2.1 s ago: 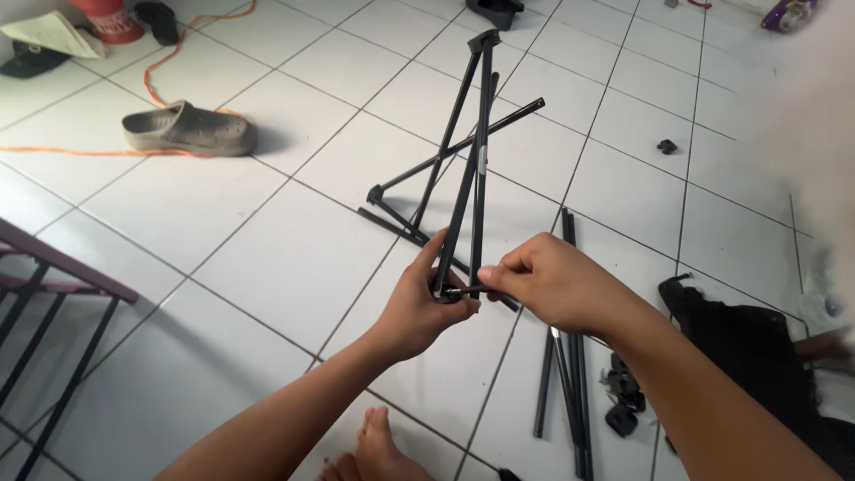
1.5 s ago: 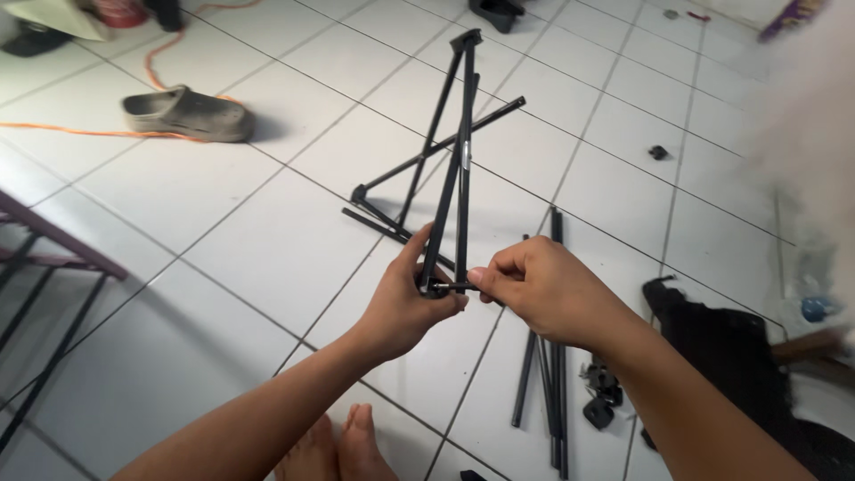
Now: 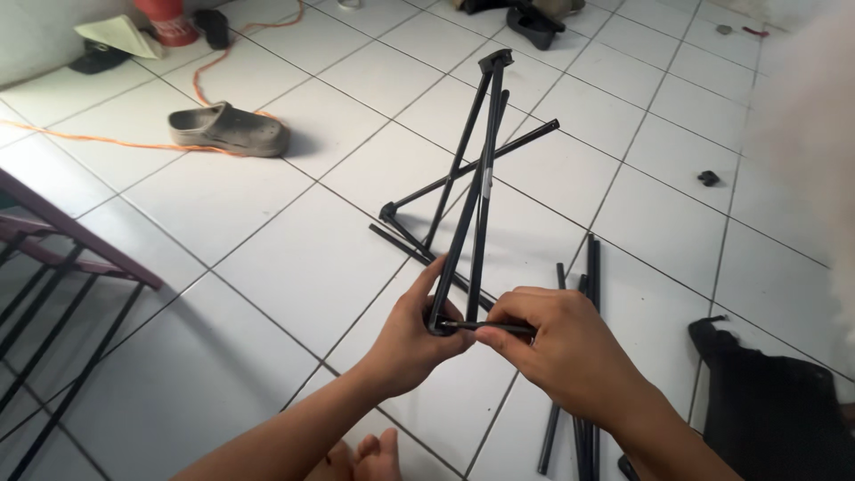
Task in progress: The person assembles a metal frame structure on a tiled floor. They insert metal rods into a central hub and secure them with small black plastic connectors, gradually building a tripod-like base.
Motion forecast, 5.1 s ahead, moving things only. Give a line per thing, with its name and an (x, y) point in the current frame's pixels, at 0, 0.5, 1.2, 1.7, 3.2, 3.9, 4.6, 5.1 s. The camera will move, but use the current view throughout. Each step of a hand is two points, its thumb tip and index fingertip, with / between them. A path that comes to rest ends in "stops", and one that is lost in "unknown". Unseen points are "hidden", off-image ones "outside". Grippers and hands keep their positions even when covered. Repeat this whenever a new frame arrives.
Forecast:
black folding metal rod frame: (476, 187) (466, 168) (486, 178) (479, 182) (498, 176) (480, 173) (471, 174) (474, 166)
small black screwdriver: (492, 326) (493, 302) (498, 301) (511, 325) (498, 277) (484, 297) (481, 291) (467, 290)
black plastic connector block: (442, 326) (448, 305) (465, 308) (460, 327) (461, 275) (453, 297) (448, 304) (443, 305)
left hand: (470, 333)/(443, 253) (481, 313)/(446, 235) (491, 325)/(462, 249) (490, 335)/(457, 252) (484, 289)/(466, 238) (480, 308)/(465, 275) (479, 315)/(464, 281) (480, 319)/(463, 282)
right hand: (473, 331)/(487, 327) (492, 306)/(481, 308) (494, 298)/(529, 334) (493, 329)/(521, 334) (492, 277)/(511, 293) (487, 289)/(512, 320) (460, 295)/(480, 316) (450, 295)/(468, 312)

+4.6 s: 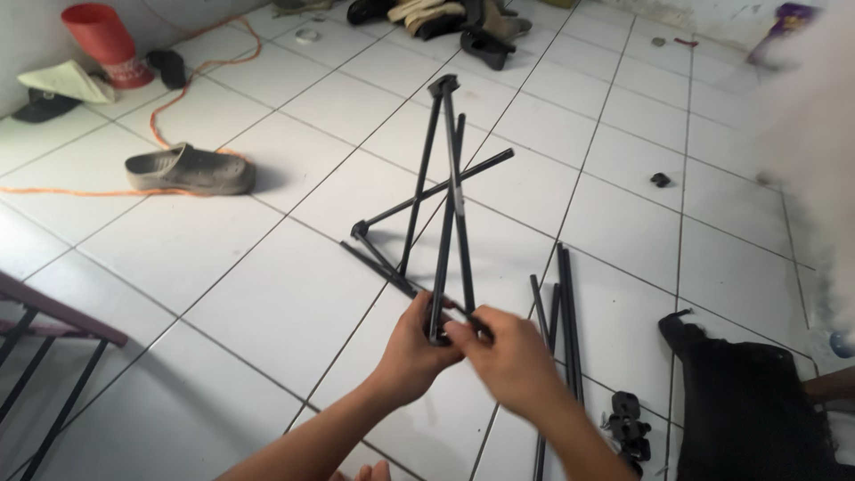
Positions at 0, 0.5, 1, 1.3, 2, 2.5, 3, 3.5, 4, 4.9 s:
black folding metal rod frame: (449, 207) (451, 199) (449, 203) (450, 208) (447, 217) (445, 225) (447, 223) (448, 226) (451, 222) (455, 228)
small black screwdriver: (470, 321) (457, 321) (455, 330) (459, 334) (468, 346) (474, 351) (469, 356) (464, 359) stops
black plastic connector block: (440, 337) (435, 338) (435, 346) (437, 352) (440, 365) (441, 370) (439, 373) (436, 375) stops
left hand: (472, 345)/(453, 312) (473, 348)/(452, 312) (468, 353)/(445, 316) (470, 361)/(448, 316) (471, 374)/(448, 326) (474, 381)/(451, 336) (471, 384)/(449, 339) (469, 387)/(449, 338) (467, 385)/(449, 337) (468, 393)/(451, 340)
right hand: (450, 327)/(473, 345) (441, 328)/(460, 343) (441, 336)/(460, 352) (444, 341)/(457, 350) (452, 352)/(459, 367) (450, 359)/(468, 376) (450, 368)/(459, 378) (448, 366)/(462, 382) (446, 366)/(464, 383) (455, 376)/(467, 381)

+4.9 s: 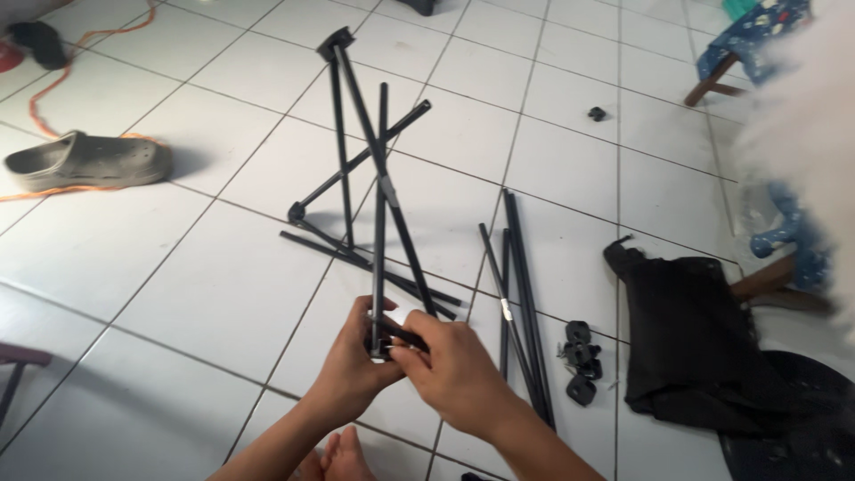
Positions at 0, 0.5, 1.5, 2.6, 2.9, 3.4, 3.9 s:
black folding metal rod frame: (381, 192) (377, 190) (366, 181) (354, 176) (351, 175) (353, 171) (344, 173)
small black screwdriver: (403, 335) (419, 317) hidden (516, 291) (426, 267) (419, 264) (376, 285)
black plastic connector block: (379, 351) (385, 340) (355, 326) (372, 320) (372, 318) (371, 311) (357, 300)
left hand: (416, 361)/(393, 310) (416, 347)/(396, 296) (394, 331)/(375, 279) (406, 326)/(382, 276) (405, 322)/(382, 273) (401, 316)/(380, 268) (386, 310)/(370, 260)
right hand: (395, 348)/(409, 351) (402, 322)/(407, 348) (716, 447)/(726, 464) (369, 417)/(345, 420) (373, 416)/(351, 421) (371, 420)/(343, 437) (342, 317)/(347, 336)

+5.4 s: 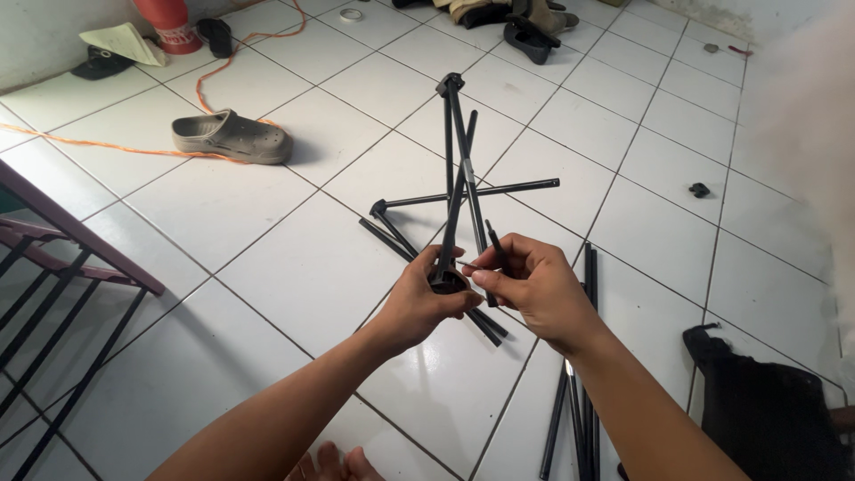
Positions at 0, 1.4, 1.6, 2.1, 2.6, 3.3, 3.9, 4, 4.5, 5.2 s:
black folding metal rod frame: (462, 180) (455, 192) (455, 193) (456, 194) (457, 193) (444, 216) (469, 170) (483, 170) (511, 173) (459, 188)
small black screwdriver: (497, 246) (652, 398) (658, 435) (657, 419) (510, 285) (474, 270) (517, 279) (516, 282) (519, 243) (485, 210)
black plastic connector block: (448, 282) (432, 289) (432, 291) (445, 298) (444, 322) (462, 346) (473, 375) (466, 380) (438, 355) (436, 305)
left hand: (478, 297)/(462, 255) (467, 304)/(454, 264) (468, 305)/(454, 265) (477, 311)/(461, 271) (460, 330)/(443, 283) (459, 363)/(457, 327) (458, 376)/(465, 358) (454, 371)/(462, 359) (449, 369)/(440, 349) (438, 325)/(440, 300)
right hand: (478, 272)/(481, 272) (633, 415)/(637, 412) (645, 448)/(649, 443) (631, 423)/(641, 420) (493, 291)/(490, 285) (458, 275)/(457, 265) (480, 296)/(485, 255) (481, 304)/(484, 257) (474, 271)/(486, 233) (450, 217)/(445, 209)

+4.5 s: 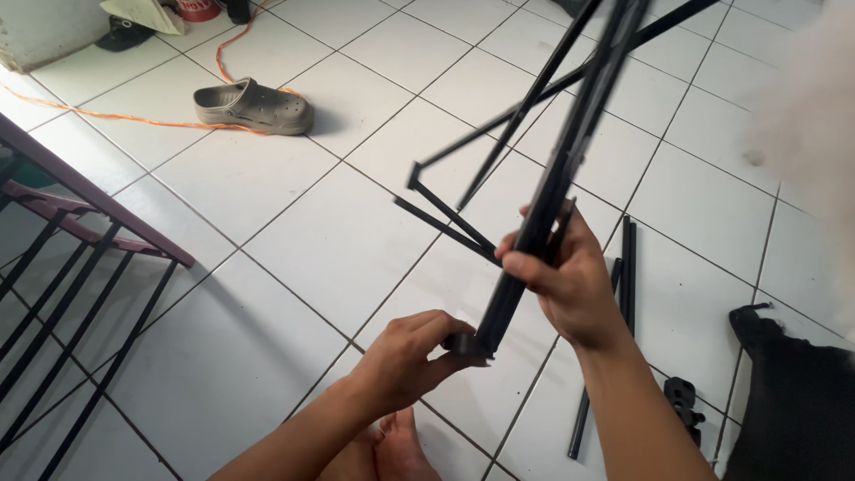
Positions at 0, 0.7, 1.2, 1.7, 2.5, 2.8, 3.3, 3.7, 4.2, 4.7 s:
black folding metal rod frame: (554, 147) (494, 165) (489, 114) (447, 142) (481, 149) (473, 170) (413, 217) (395, 234) (349, 235) (346, 241)
small black screwdriver: (561, 227) (523, 190) (509, 222) (500, 232) (516, 217) (503, 231) (488, 260) (478, 281) (576, 341) (616, 380)
black plastic connector block: (465, 346) (466, 296) (454, 344) (466, 375) (470, 346) (469, 321) (451, 260) (441, 271) (548, 339) (579, 358)
left hand: (477, 361)/(468, 339) (467, 317)/(470, 289) (459, 367)/(466, 309) (464, 407)/(477, 355) (472, 384)/(476, 310) (479, 363)/(476, 292) (456, 282)/(447, 243) (455, 294)/(437, 253) (404, 289)/(384, 246) (389, 292)/(372, 255)
right hand: (508, 259)/(523, 215) (483, 198)/(477, 188) (454, 250)/(464, 203) (445, 271)/(444, 217) (477, 234)/(470, 206) (473, 247)/(461, 219) (444, 291)/(430, 291) (457, 272)/(442, 282) (544, 339)/(557, 338) (605, 382)/(621, 382)

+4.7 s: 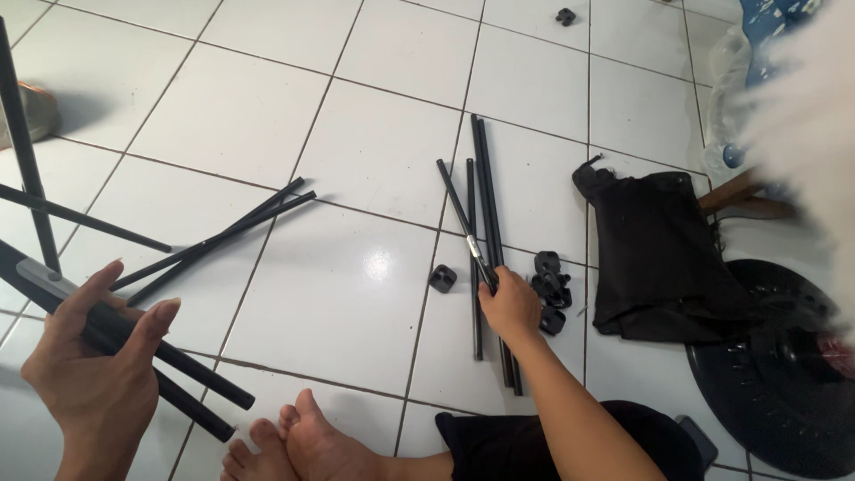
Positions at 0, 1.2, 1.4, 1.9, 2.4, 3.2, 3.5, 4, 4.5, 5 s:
black folding metal rod frame: (60, 274) (74, 281) (71, 283) (68, 282) (84, 268) (130, 239) (151, 241) (135, 228) (213, 235) (284, 252)
small black screwdriver: (489, 279) (476, 263) (474, 262) (510, 266) (496, 268) (495, 261) (469, 237) (306, 345) hidden hidden
long black metal rod: (493, 247) (503, 248) (501, 246) (495, 243) (491, 245) (497, 239) (455, 232) stops
long black metal rod: (500, 251) (514, 248) (509, 247) (508, 243) (499, 246) (506, 239) (473, 225) stops
left hand: (168, 307)/(118, 274) (177, 310)/(136, 287) (176, 314)/(136, 291) (172, 309)/(131, 287) (183, 300)/(149, 274) (180, 277)/(110, 238) (183, 268)/(175, 241) (189, 295)/(178, 262) (5, 219)/outside (102, 289)/(69, 232)
right hand: (480, 285)/(495, 278) (468, 270)/(481, 246) (468, 270)/(481, 248) (503, 274)/(514, 257) (485, 273)/(502, 255) (477, 266)/(501, 242) (453, 242)/(461, 232) (267, 378)/(273, 318) (351, 352)/(352, 300) (465, 265)/(462, 229)

